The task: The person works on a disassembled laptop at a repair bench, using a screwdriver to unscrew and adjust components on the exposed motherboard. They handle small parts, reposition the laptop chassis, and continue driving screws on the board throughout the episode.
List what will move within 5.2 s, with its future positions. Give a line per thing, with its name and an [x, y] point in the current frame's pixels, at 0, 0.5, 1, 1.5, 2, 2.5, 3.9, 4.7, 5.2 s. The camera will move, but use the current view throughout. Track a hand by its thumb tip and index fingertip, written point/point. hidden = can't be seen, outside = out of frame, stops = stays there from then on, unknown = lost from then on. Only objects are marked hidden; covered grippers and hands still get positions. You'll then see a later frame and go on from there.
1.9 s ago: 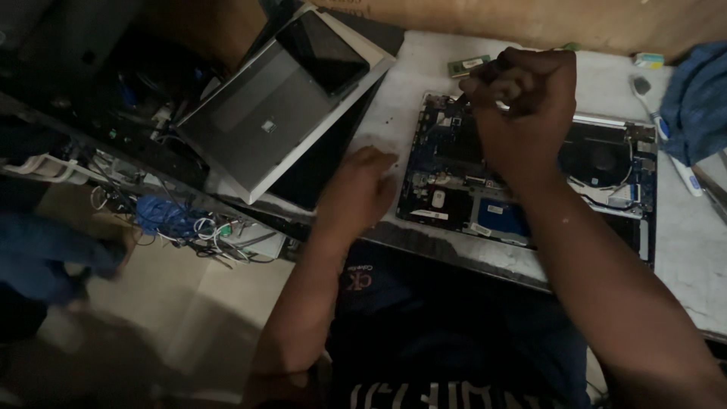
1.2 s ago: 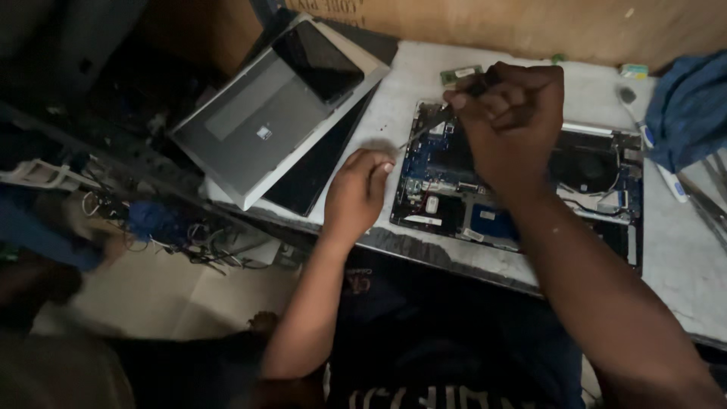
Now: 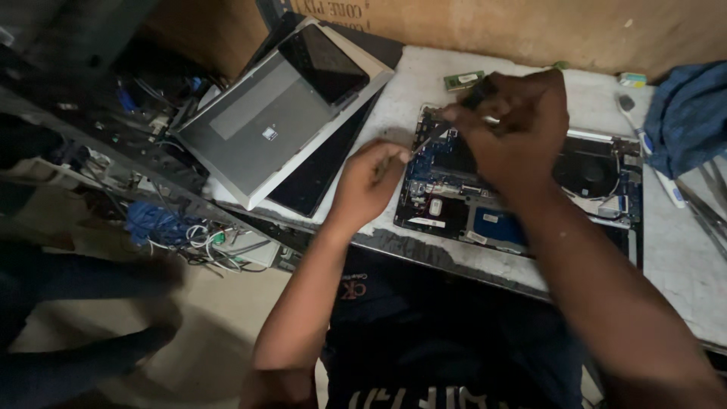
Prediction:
black screwdriver with green cap: [453, 117] [454, 89] [451, 92] [448, 95] [435, 102] [438, 97] [425, 93] [425, 94] [432, 95]
left hand: [401, 161]/[407, 156] [427, 135]/[431, 134] [424, 134]/[431, 132] [424, 140]/[434, 136] [420, 141]/[430, 121] [426, 130]/[427, 107] [400, 117]/[399, 100] [427, 127]/[429, 108] [427, 128]/[429, 112]
right hand: [454, 116]/[503, 93] [443, 83]/[480, 51] [441, 85]/[476, 55] [436, 98]/[461, 64] [422, 110]/[440, 77] [422, 102]/[440, 70] [425, 102]/[443, 76] [430, 100]/[428, 51] [425, 95]/[427, 61]

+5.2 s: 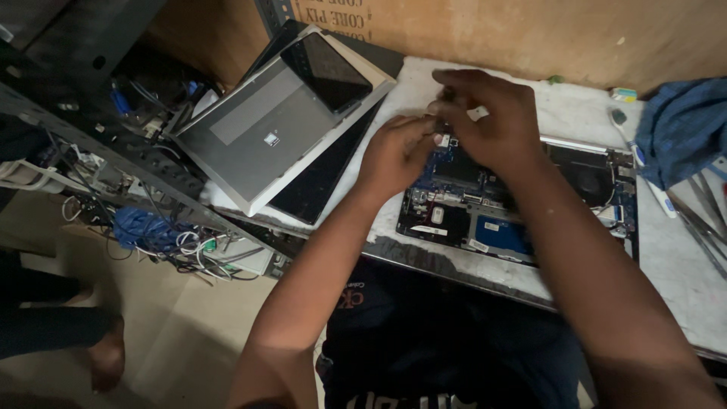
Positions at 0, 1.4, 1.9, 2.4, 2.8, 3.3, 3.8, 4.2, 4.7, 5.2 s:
black screwdriver with green cap: [444, 106] [442, 103] [452, 106] [472, 104] [504, 86] [504, 81] [502, 81] [497, 84] stops
left hand: [436, 138]/[439, 122] [370, 136]/[373, 130] [365, 157]/[369, 159] [384, 135]/[379, 137] [386, 136]/[381, 138] [404, 129]/[410, 124] [416, 123]/[422, 128] stops
right hand: [438, 106]/[440, 73] [438, 108]/[436, 79] [437, 116]/[455, 81] [466, 96]/[484, 66] [514, 63]/[543, 44] [523, 59]/[553, 39] [522, 57]/[549, 39] [515, 63]/[541, 44] [511, 66]/[540, 47] [501, 68]/[531, 49]

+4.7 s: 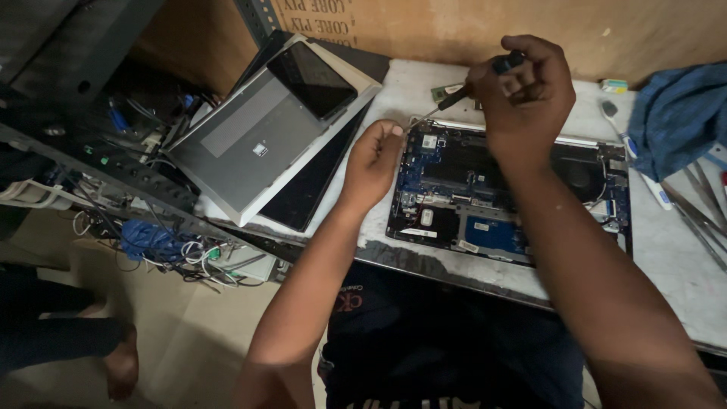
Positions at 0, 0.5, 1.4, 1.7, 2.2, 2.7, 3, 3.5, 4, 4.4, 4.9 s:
black screwdriver with green cap: [466, 91] [464, 91] [482, 80] [459, 79] [440, 82] [435, 86] [418, 79] [401, 74] [401, 73] [413, 75] [409, 75]
left hand: [400, 132]/[404, 138] [399, 133]/[404, 138] [406, 151]/[415, 130] [403, 153]/[412, 130] [401, 155]/[410, 131] [401, 155]/[409, 132] [393, 149]/[403, 126] [374, 141]/[378, 118] stops
right hand: [480, 70]/[506, 50] [470, 73]/[497, 53] [493, 54]/[521, 39] [463, 63]/[485, 41] [436, 69]/[458, 41] [429, 72]/[449, 45] [426, 75]/[428, 38] [406, 67]/[401, 31] [406, 62]/[408, 30] [406, 58]/[419, 30] [420, 63]/[409, 19]

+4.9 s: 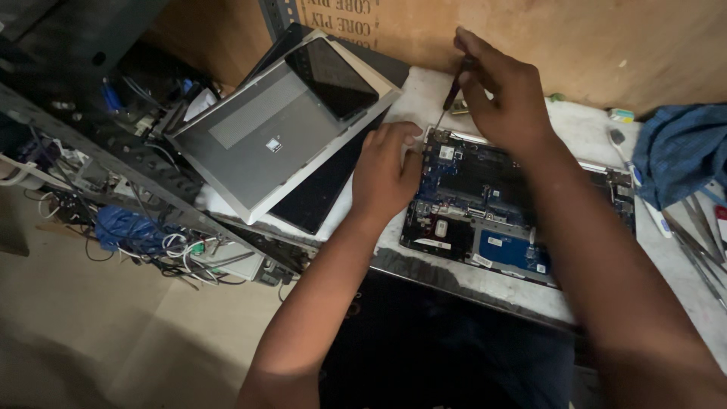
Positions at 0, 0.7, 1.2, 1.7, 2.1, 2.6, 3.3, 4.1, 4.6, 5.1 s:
black screwdriver with green cap: [456, 89] [448, 98] [454, 103] [447, 103] [449, 96] [471, 95] [593, 108] outside outside [722, 179]
left hand: [410, 154]/[416, 132] [411, 153]/[418, 132] [411, 154]/[416, 133] [411, 154]/[416, 134] [412, 155]/[415, 136] [422, 156]/[423, 136] [408, 159]/[418, 148] [393, 160]/[405, 157] [391, 169]/[403, 167] [392, 171]/[399, 165]
right hand: [467, 78]/[466, 34] [447, 85]/[448, 47] [436, 82]/[450, 56] [433, 85]/[450, 72] [454, 76]/[451, 42] [480, 67]/[484, 37] [618, 88]/[633, 56] outside outside outside

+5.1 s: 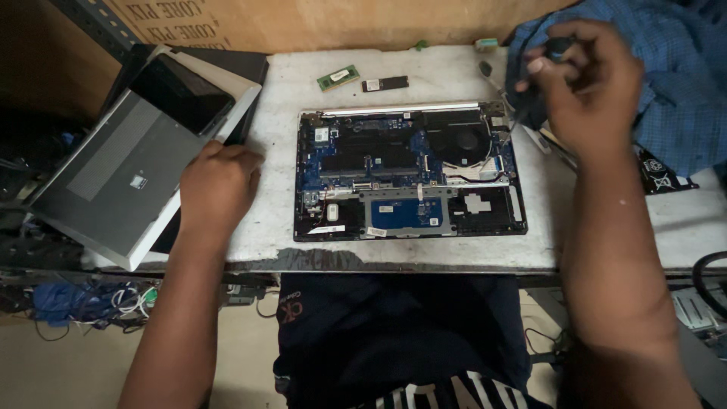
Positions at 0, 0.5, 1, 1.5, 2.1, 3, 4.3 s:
black screwdriver with green cap: [534, 86] [526, 90] [523, 92] [523, 93] [522, 92] [462, 96] [454, 98]
right hand: [539, 61]/[555, 34] [531, 72]/[543, 46] [529, 66]/[539, 46] [531, 71]/[542, 50] [527, 67]/[535, 46] [473, 75]/[489, 58] [469, 76]/[478, 60]

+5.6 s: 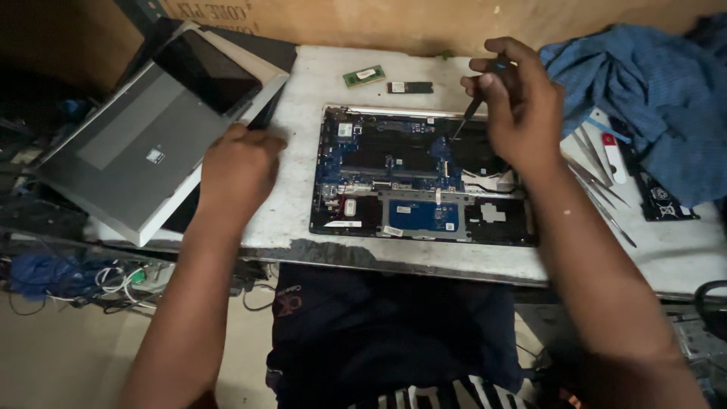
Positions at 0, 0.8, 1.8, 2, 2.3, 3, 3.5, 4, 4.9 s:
black screwdriver with green cap: [478, 99] [459, 103] [461, 106] [464, 105] [466, 109] [460, 103] [462, 102] stops
left hand: [268, 158]/[279, 149] [363, 135]/[372, 118] [359, 136]/[366, 123] [359, 135]/[364, 124] [359, 136]/[364, 125] stops
right hand: [490, 78]/[491, 48] [465, 89]/[467, 51] [467, 87]/[476, 50] [484, 82]/[490, 58] [471, 86]/[493, 68] [468, 86]/[480, 58] [460, 88]/[482, 53] [473, 87]/[482, 57] [465, 93]/[486, 49]

